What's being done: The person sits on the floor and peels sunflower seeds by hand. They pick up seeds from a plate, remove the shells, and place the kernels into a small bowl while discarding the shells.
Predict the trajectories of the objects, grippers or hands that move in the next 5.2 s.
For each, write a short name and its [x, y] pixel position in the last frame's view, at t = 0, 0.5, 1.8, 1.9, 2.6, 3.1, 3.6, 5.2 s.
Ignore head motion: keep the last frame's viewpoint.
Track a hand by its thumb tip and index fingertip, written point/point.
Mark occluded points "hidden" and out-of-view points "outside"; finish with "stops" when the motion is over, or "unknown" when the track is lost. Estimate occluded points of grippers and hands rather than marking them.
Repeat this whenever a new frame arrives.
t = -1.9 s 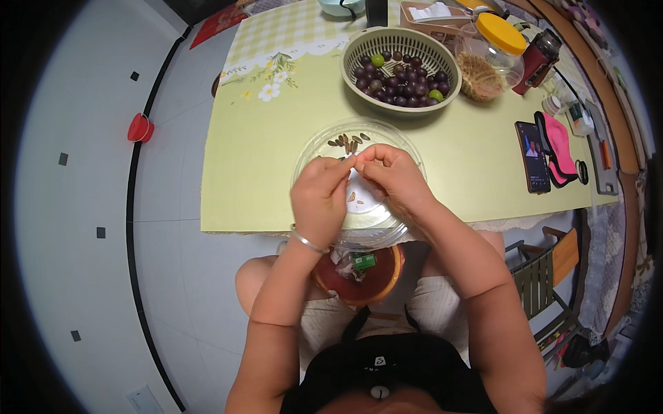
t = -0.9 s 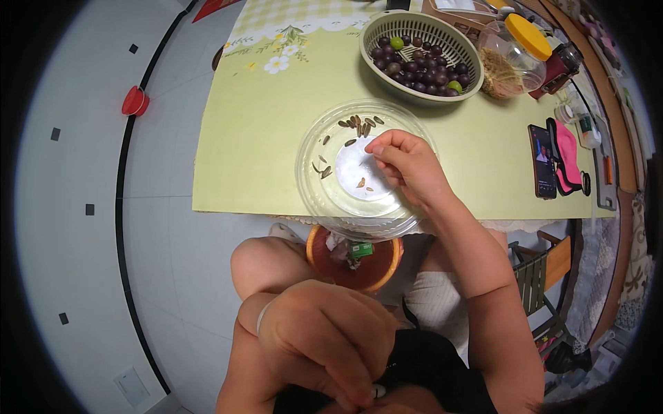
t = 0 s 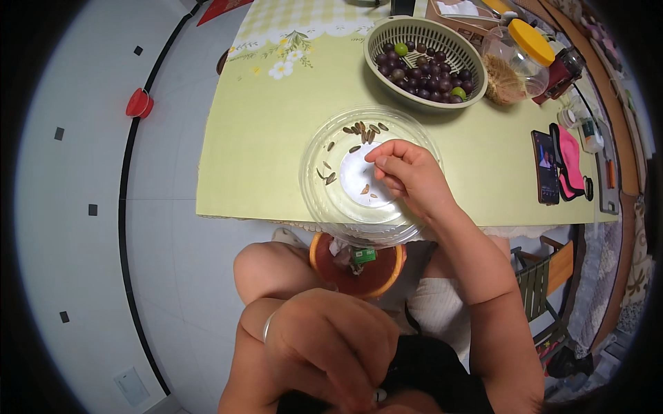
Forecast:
striped sunflower seed: [354, 149] [354, 149] [354, 149] [354, 149] [369, 154] [381, 159] [378, 159] [379, 167]
left hand: [358, 396]/[359, 400] [358, 408]/[356, 404] [349, 251]/[351, 247] [338, 184]/[344, 177] [346, 152]/[348, 149] [376, 161]/[379, 152] [377, 171]/[380, 158] [377, 173]/[380, 163]
right hand: [379, 159]/[371, 159] [386, 152]/[379, 150] [347, 236]/[342, 246] [341, 281]/[341, 277] [345, 237]/[344, 240] [383, 156]/[381, 158] [376, 164]/[382, 168] [379, 167]/[386, 168]

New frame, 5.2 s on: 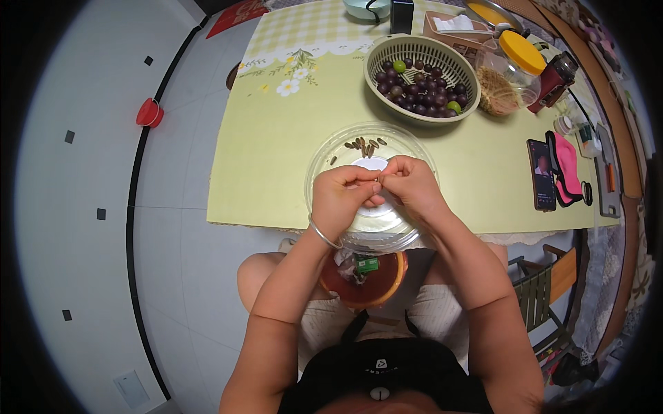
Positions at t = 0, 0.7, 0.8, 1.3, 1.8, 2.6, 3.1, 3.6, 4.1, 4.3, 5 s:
striped sunflower seed: [378, 179] [369, 171] [371, 173] [369, 176] [370, 180] [374, 174] [365, 196] hidden hidden hidden hidden
left hand: [376, 185]/[379, 175] [366, 175]/[364, 162] [368, 178]/[363, 165] [366, 178]/[361, 166] [366, 184]/[364, 172] [366, 178]/[367, 176] [358, 190]/[354, 187] [356, 190]/[355, 181] [355, 194]/[352, 193] stops
right hand: [378, 179]/[385, 180] [390, 170]/[386, 166] [386, 174]/[380, 169] [373, 172]/[371, 172] [374, 179]/[374, 180] [376, 175]/[375, 176] [396, 157]/[395, 163] [386, 162]/[374, 172] [384, 177]/[372, 174] [383, 181]/[371, 178] [386, 175]/[375, 174]

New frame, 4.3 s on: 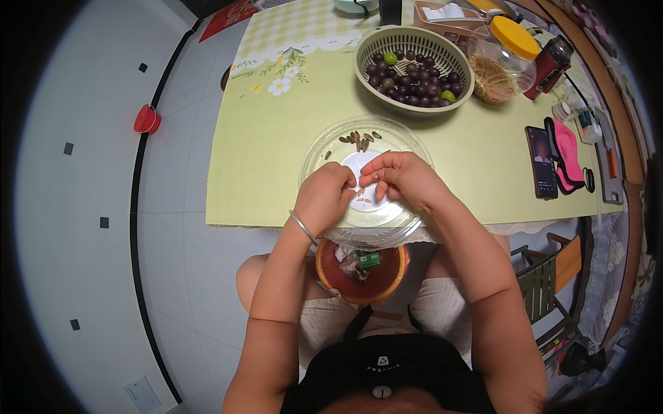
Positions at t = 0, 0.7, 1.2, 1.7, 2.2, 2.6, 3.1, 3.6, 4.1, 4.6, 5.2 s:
right hand: [378, 175]/[366, 173] [381, 169]/[370, 169] [374, 167]/[364, 176] [391, 142]/[385, 157] [381, 153]/[377, 163] [376, 162]/[373, 170] [390, 143]/[385, 157] [369, 291]/[369, 289] [374, 253]/[376, 252] [383, 180]/[383, 179] [380, 174]/[379, 171]

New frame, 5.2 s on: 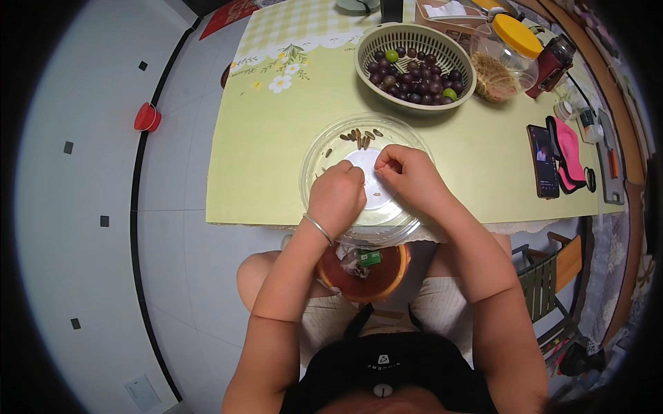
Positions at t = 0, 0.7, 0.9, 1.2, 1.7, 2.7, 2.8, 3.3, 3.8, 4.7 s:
bunch of peeled sunflower kernels: hidden [366, 176] [366, 177] [366, 172] [367, 171] [365, 170] [365, 171] [365, 173] [368, 208] hidden
left hand: [360, 185]/[358, 183] [361, 174]/[361, 169] [361, 175]/[360, 169] [361, 173]/[359, 166] [360, 172]/[358, 165] [358, 170]/[357, 163] [358, 172]/[356, 165] [354, 172]/[355, 166] [356, 205]/[355, 192] [320, 390]/[335, 397]

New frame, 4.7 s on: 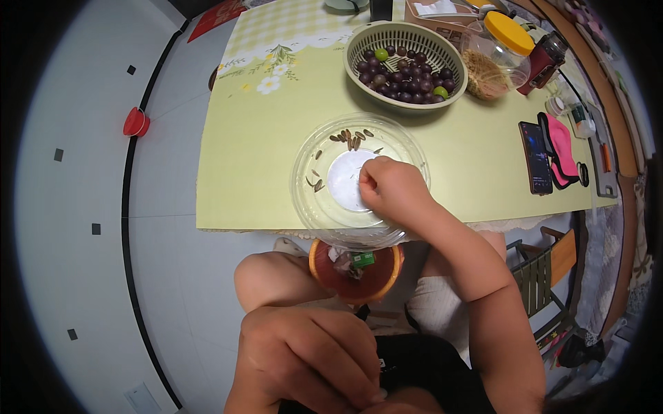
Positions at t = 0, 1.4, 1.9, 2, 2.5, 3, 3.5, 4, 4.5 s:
striped sunflower seed: [318, 155] [334, 159] [361, 164] [361, 165] [360, 173] [362, 172] hidden hidden hidden
left hand: [321, 395]/[337, 402] [334, 164]/[332, 159] [358, 172]/[364, 162] [357, 174]/[363, 165] [360, 181]/[357, 171] [356, 170]/[356, 164] [350, 178]/[349, 168] [352, 168]/[364, 145] [344, 170]/[347, 167]
right hand: [367, 183]/[369, 180] [358, 176]/[353, 171] [363, 169]/[363, 170] [362, 169]/[364, 172] [362, 173]/[367, 174] [371, 171]/[373, 172] [379, 158]/[373, 159] [380, 141]/[373, 148] [368, 153]/[364, 160]

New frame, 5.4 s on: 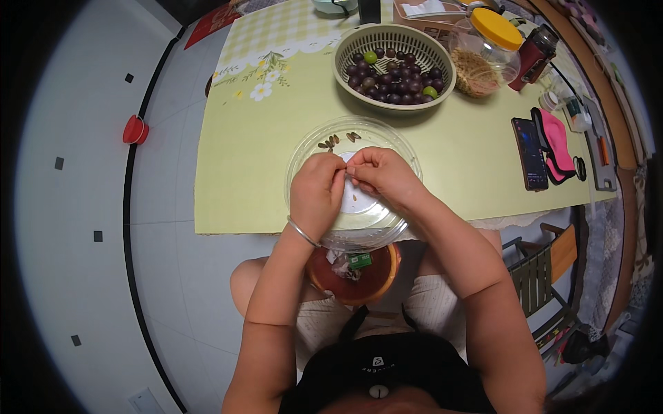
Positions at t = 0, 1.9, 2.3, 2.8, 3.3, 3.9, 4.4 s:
left hand: [340, 171]/[346, 163] [337, 178]/[338, 170] [344, 185]/[346, 177] [333, 166]/[343, 152] [322, 169]/[328, 158] [318, 165]/[322, 157] [339, 174]/[345, 163]
right hand: [350, 172]/[349, 172] [370, 152]/[364, 151] [366, 158]/[359, 159] [373, 136]/[363, 151] [371, 142]/[363, 145] [354, 161]/[350, 163] [349, 170]/[347, 171]

